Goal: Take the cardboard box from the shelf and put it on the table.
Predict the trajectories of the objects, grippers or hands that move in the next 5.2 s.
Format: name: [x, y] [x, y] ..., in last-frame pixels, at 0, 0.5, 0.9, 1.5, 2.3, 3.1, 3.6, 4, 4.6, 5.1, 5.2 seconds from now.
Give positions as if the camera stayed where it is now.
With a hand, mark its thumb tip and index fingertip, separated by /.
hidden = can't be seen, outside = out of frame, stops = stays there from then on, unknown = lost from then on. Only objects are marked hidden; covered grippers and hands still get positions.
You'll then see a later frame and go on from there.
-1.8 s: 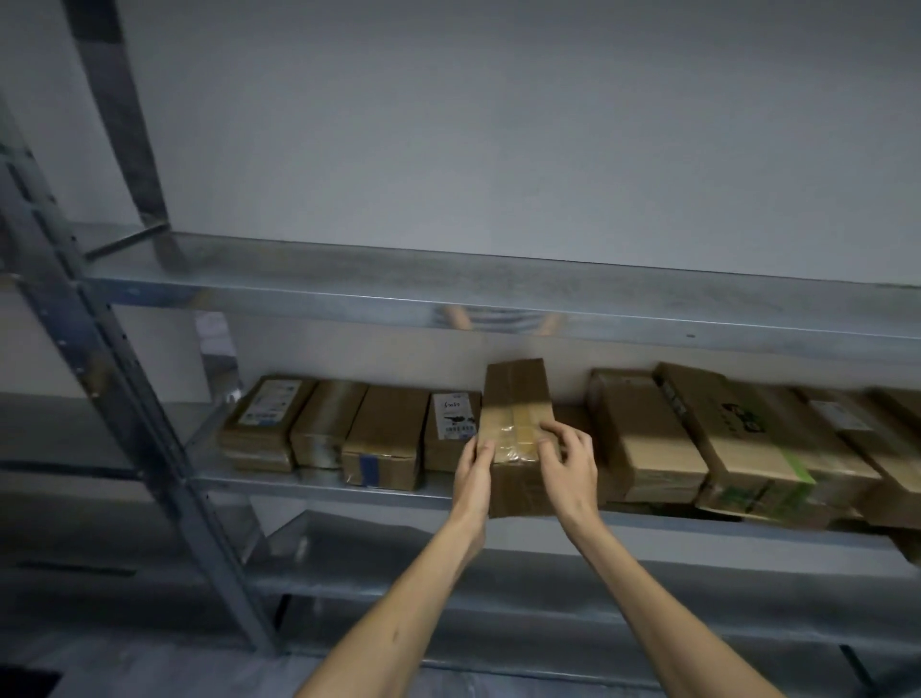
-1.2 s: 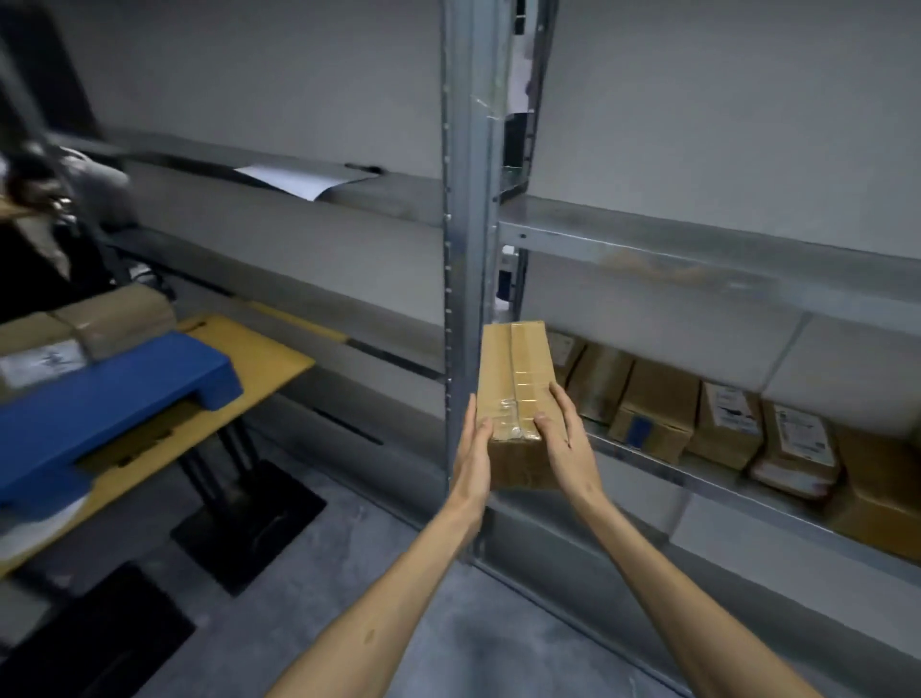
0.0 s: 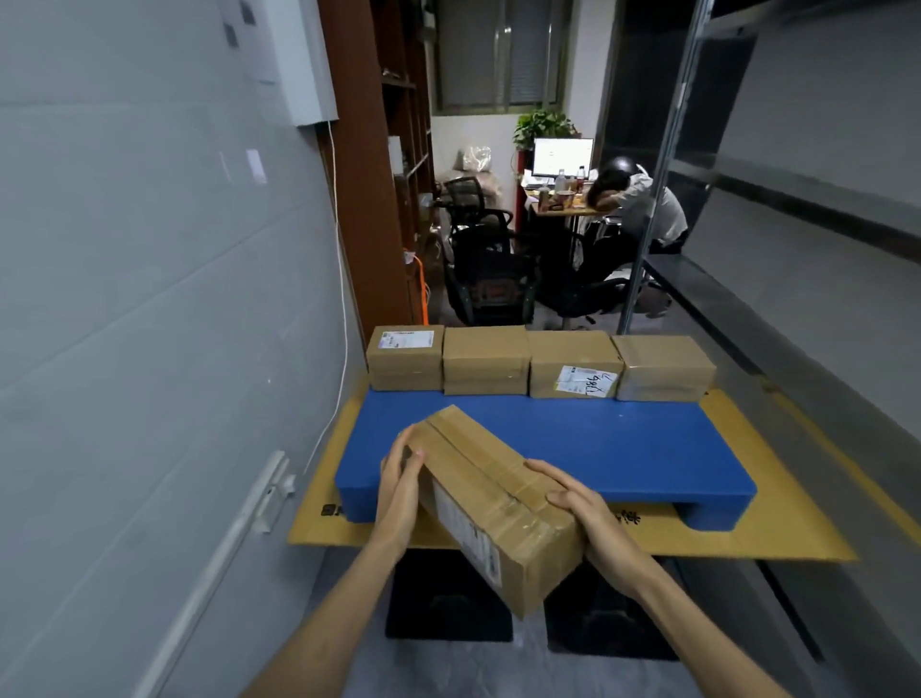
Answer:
long taped cardboard box with side label: [494, 504] [422, 424] [417, 404] [413, 392] stops
left hand: [423, 443]/[417, 422] [368, 399]/[358, 384] [376, 389]/[361, 377] [381, 382]/[362, 377] [518, 403]/[484, 371] unknown
right hand: [543, 487]/[528, 461] [459, 401]/[485, 383] [456, 387]/[475, 370] [453, 371]/[469, 362] [590, 400]/[624, 390] unknown

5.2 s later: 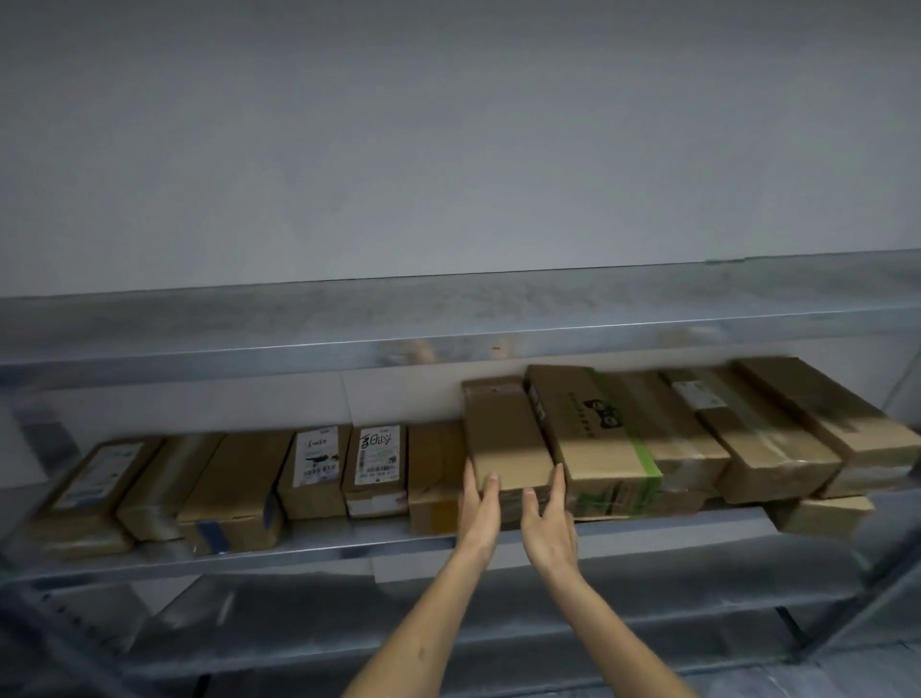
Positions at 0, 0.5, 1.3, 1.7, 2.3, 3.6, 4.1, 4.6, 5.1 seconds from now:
plain cardboard box: [507, 440] [475, 456] [37, 649] outside outside hidden hidden hidden hidden
left hand: [493, 470]/[468, 454] [459, 498]/[432, 469] outside outside unknown
right hand: [531, 486]/[563, 464] [503, 488]/[538, 470] [48, 689]/[28, 662] outside outside unknown

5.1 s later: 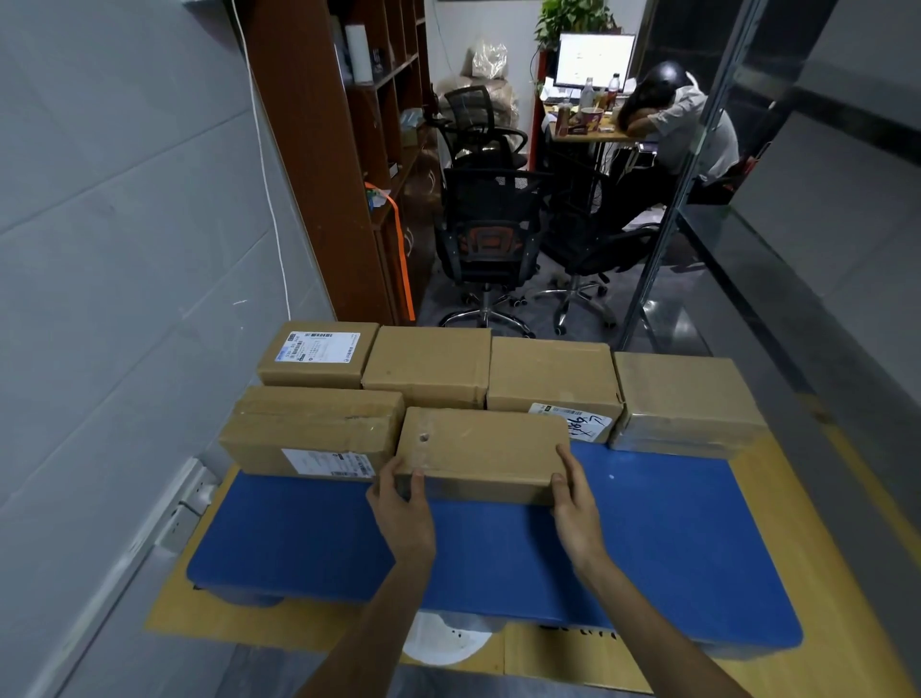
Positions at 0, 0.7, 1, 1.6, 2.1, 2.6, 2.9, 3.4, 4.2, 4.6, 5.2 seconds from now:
left hand: [418, 468]/[404, 455] [407, 480]/[393, 468] [438, 521]/[426, 498] unknown
right hand: [559, 472]/[559, 444] [582, 494]/[587, 467] [614, 590]/[634, 549] unknown

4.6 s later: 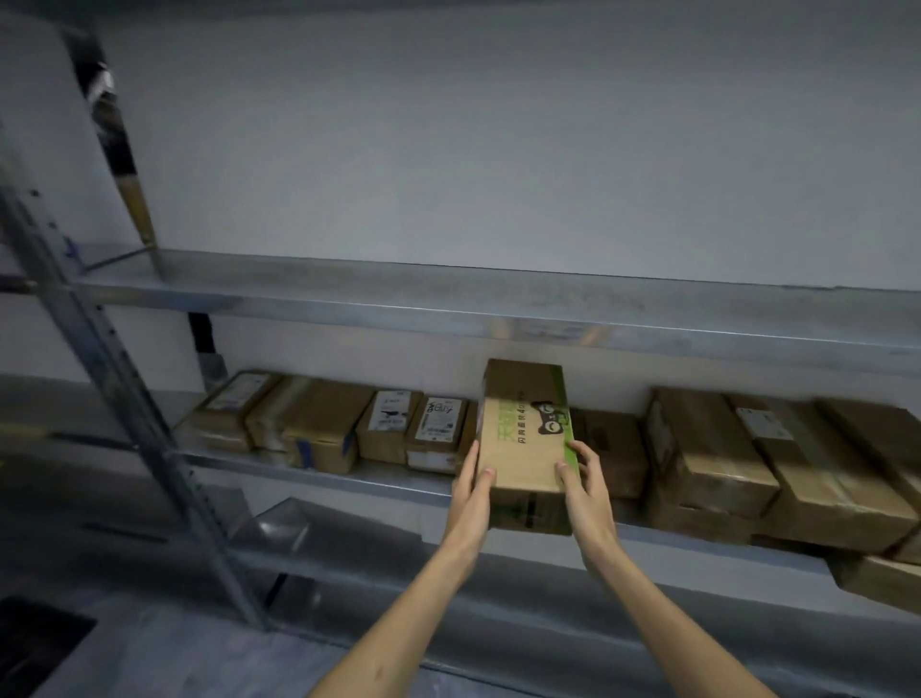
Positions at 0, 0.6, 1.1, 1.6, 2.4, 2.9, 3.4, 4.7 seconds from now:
cardboard box with green stripe and cat logo: [527, 443] [148, 507] outside outside outside outside outside outside
left hand: [488, 465]/[480, 438] [80, 535]/[71, 495] outside outside outside outside outside outside
right hand: [559, 462]/[564, 441] [194, 506]/[183, 492] outside outside outside outside outside outside

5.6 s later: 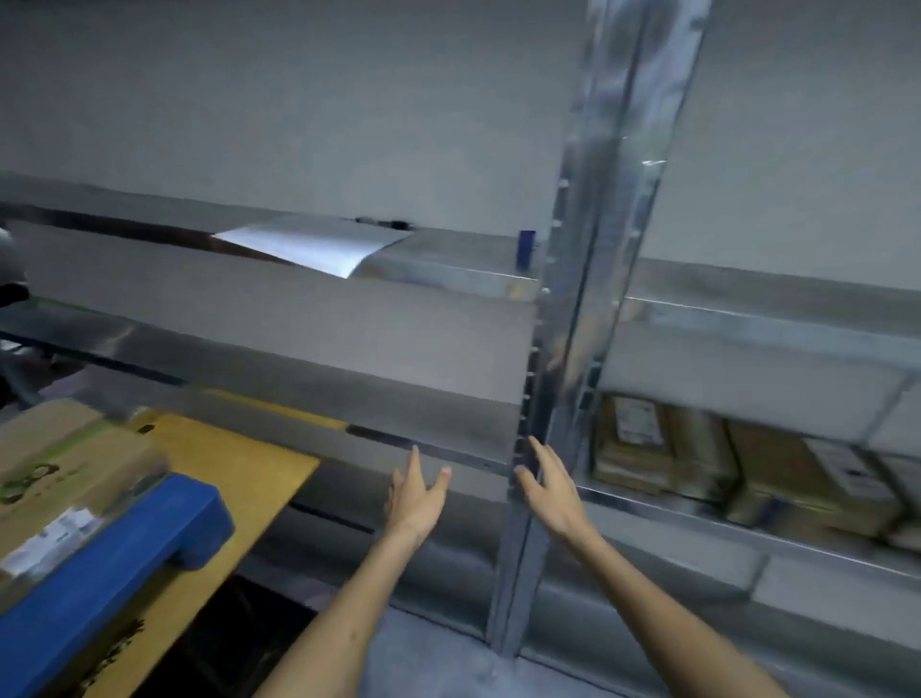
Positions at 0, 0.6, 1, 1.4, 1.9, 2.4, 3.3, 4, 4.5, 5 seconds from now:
left hand: [447, 466]/[411, 447] outside/[870, 544] outside outside outside outside outside outside outside unknown
right hand: [519, 467]/[532, 437] outside outside outside outside outside outside outside outside outside

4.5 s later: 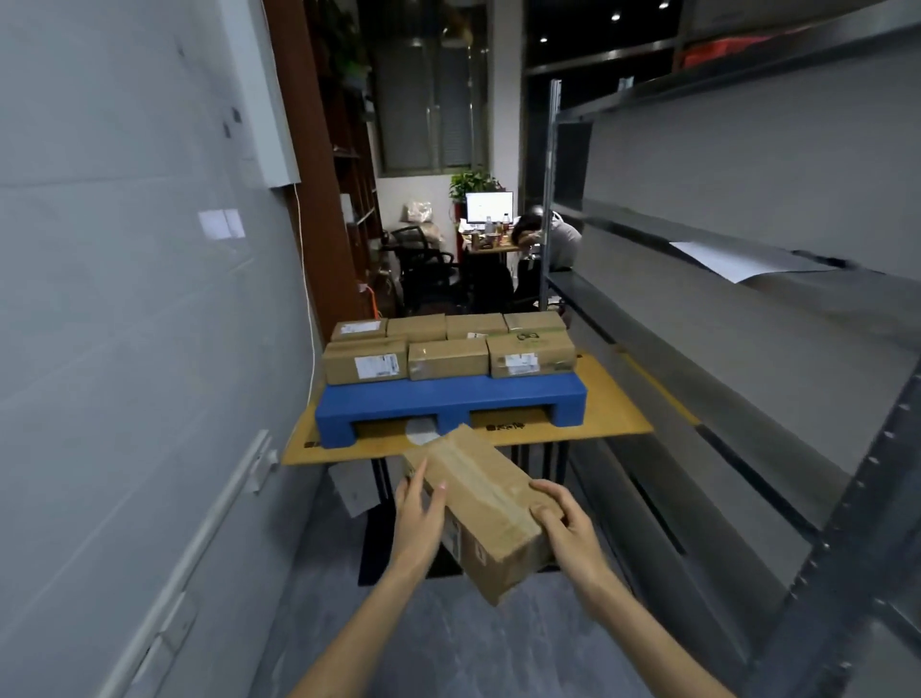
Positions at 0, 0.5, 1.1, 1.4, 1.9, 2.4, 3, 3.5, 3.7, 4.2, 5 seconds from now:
cardboard box with wide pale tape: [484, 507] [424, 420] [355, 362] [349, 358] [346, 359] [346, 355] [346, 360] hidden hidden hidden hidden
left hand: [441, 479]/[424, 453] [372, 405]/[367, 392] [318, 374]/[314, 368] [323, 373]/[319, 369] [342, 383]/[330, 374] [343, 380]/[329, 370] [451, 387]/[438, 363] [802, 628]/[806, 565] outside unknown
right hand: [534, 502]/[526, 486] [469, 405]/[460, 396] [384, 363]/[402, 351] [379, 364]/[389, 355] [382, 370]/[389, 360] [385, 365]/[395, 357] [501, 368]/[522, 364] outside outside unknown

